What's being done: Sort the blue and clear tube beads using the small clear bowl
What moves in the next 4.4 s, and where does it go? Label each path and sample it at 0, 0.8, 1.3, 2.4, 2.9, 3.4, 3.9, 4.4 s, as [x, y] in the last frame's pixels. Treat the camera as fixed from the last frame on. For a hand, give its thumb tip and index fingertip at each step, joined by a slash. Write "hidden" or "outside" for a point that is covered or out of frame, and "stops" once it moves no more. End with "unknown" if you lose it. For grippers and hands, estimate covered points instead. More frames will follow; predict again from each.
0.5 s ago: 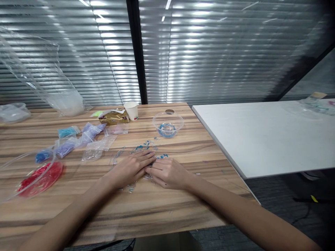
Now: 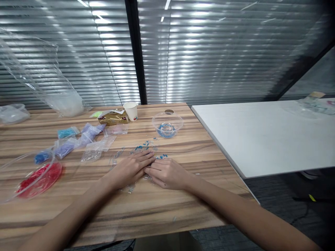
left hand: [148, 169]/[157, 160] [147, 168]/[157, 160] [147, 167]/[157, 159] [147, 168]/[157, 158] [147, 168]/[157, 160] [147, 169]/[158, 163] [142, 169]/[151, 165] [143, 169]/[151, 163]
right hand: [149, 175]/[149, 175] [149, 175]/[150, 175] [149, 176]/[150, 176] [149, 177]/[148, 175] [149, 177]/[147, 175] [152, 177]/[148, 175] [156, 173]/[150, 170] [156, 172]/[150, 170]

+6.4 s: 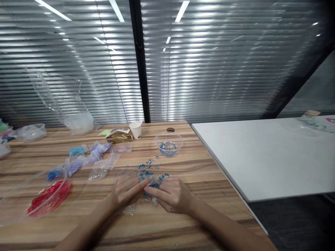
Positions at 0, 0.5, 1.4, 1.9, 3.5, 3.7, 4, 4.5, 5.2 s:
left hand: [143, 186]/[150, 180] [146, 191]/[156, 181] [144, 188]/[154, 178] stops
right hand: [156, 193]/[146, 189] [158, 195]/[149, 192] [159, 191]/[149, 190] [159, 190]/[149, 189] [160, 187]/[151, 187] [159, 189]/[150, 188] [156, 189]/[150, 188] [157, 185]/[158, 193] [153, 205]/[145, 201]

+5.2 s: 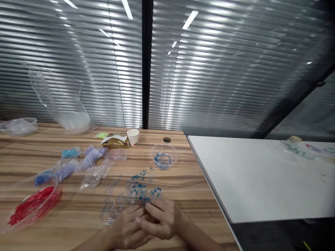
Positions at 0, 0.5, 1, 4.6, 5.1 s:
right hand: [145, 226]/[138, 222] outside/[124, 243] [136, 223]/[130, 197] [139, 248]/[144, 225] [163, 233]/[160, 249]

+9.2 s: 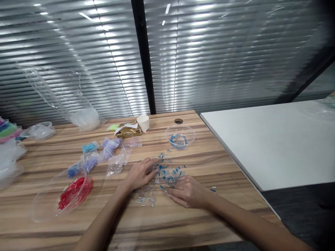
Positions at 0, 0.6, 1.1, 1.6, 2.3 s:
left hand: [157, 169]/[160, 159] [157, 173]/[160, 165] [160, 176]/[164, 166] [161, 176]/[164, 167] [149, 184]/[151, 169]
right hand: [170, 194]/[169, 193] [172, 198]/[172, 200] [172, 199]/[171, 200] [170, 201]/[172, 203] [171, 205]/[175, 209]

